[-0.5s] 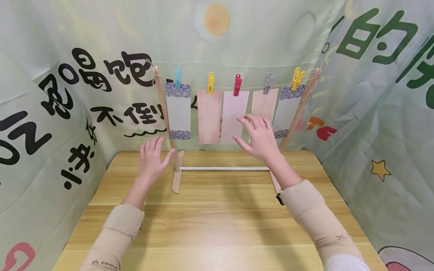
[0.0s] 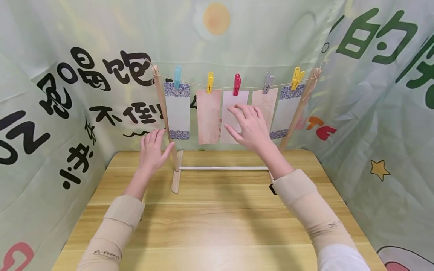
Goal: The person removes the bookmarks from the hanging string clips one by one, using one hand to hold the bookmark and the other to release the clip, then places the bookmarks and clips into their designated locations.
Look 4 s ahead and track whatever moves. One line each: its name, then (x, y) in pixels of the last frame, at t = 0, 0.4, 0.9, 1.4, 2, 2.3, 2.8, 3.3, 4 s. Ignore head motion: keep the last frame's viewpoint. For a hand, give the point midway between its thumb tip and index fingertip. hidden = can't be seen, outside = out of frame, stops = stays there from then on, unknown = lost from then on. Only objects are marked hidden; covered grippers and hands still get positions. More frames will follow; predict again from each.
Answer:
left hand: (171, 136) (171, 132) (169, 129) (170, 126) stops
right hand: (231, 117) (221, 105) (211, 92) (199, 79) (189, 71) (185, 71) (180, 67) stops

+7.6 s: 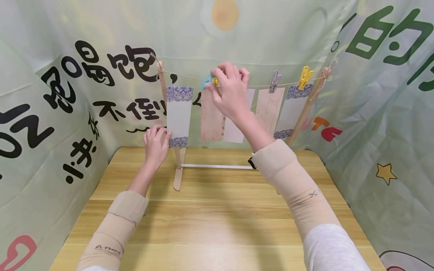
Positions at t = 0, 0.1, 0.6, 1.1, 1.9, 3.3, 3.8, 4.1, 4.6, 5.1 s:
white bookmark with blue patterned ends: (178, 117) (179, 118) (179, 125) (179, 134) (184, 151) (190, 174) (190, 180) (189, 182) (191, 187) (190, 190)
light blue clothespin: (207, 82) (209, 85) (215, 100) (224, 116) (238, 136) (249, 163) (252, 174) (255, 181) (258, 191) (262, 196)
left hand: (172, 132) (173, 134) (173, 141) (174, 149) (179, 166) (185, 188) (185, 194) (185, 196) (187, 200) (186, 202)
right hand: (211, 78) (212, 81) (219, 97) (227, 116) (239, 136) (250, 165) (252, 177) (255, 183) (258, 194) (263, 199)

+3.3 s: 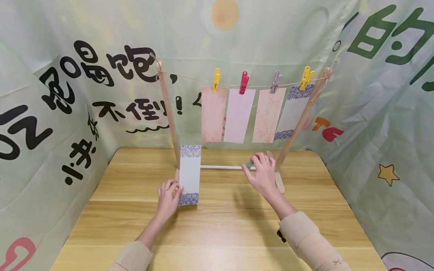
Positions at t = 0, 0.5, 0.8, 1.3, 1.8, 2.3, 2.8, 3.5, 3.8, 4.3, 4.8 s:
white bookmark with blue patterned ends: (190, 175) (190, 181) (190, 183) (191, 188) (191, 191) (192, 193) (193, 194) (193, 197) stops
light blue clothespin: (250, 164) (253, 175) (255, 181) (259, 192) (263, 197) (265, 200) (266, 202) (266, 203) hidden hidden hidden
left hand: (185, 189) (186, 195) (185, 197) (187, 201) (187, 203) stops
right hand: (251, 165) (253, 177) (256, 184) (258, 195) (263, 200) (265, 201) (266, 203) (267, 203) (267, 205) stops

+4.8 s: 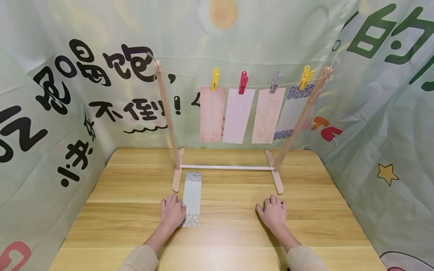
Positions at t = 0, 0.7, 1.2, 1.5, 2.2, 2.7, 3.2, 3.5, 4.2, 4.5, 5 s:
left hand: (186, 207) (187, 205) (187, 207) (187, 207) (188, 197) (188, 182) (190, 169) (190, 160) (194, 144) (195, 139) (198, 133)
right hand: (266, 207) (265, 206) (265, 206) (265, 206) (265, 194) (262, 172) (258, 153) (256, 143) (248, 119) (246, 110) (240, 90)

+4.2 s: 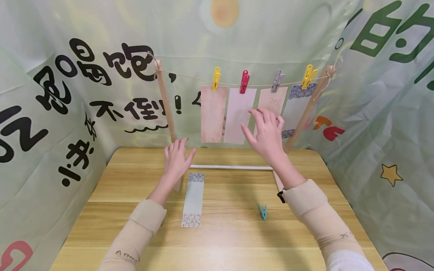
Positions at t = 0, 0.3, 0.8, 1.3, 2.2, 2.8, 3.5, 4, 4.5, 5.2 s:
left hand: (194, 144) (196, 139) (198, 133) (201, 129) (205, 128) (206, 129) (206, 133) (204, 132) (202, 132) unknown
right hand: (249, 118) (247, 109) (241, 90) (233, 75) (219, 69) (218, 70) (218, 72) (219, 73) (220, 71) (225, 64)

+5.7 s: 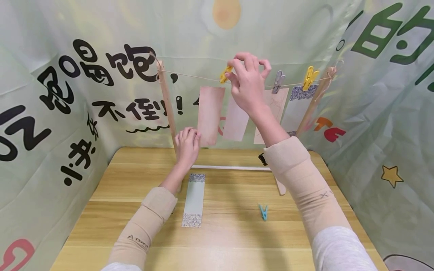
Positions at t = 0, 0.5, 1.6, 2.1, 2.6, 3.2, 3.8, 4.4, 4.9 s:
peach pink bookmark: (210, 116) (208, 118) (209, 135) (209, 142) (208, 152) (208, 161) (206, 171) (205, 180) (203, 186)
yellow clothespin: (226, 75) (231, 77) (242, 111) (247, 129) (251, 142) (258, 154) (263, 168) (267, 181) (271, 190)
left hand: (203, 133) (201, 135) (201, 151) (202, 159) (201, 168) (201, 177) (200, 186) (200, 195) (197, 201)
right hand: (232, 67) (236, 70) (247, 109) (251, 127) (255, 142) (259, 155) (263, 169) (267, 180) (272, 189)

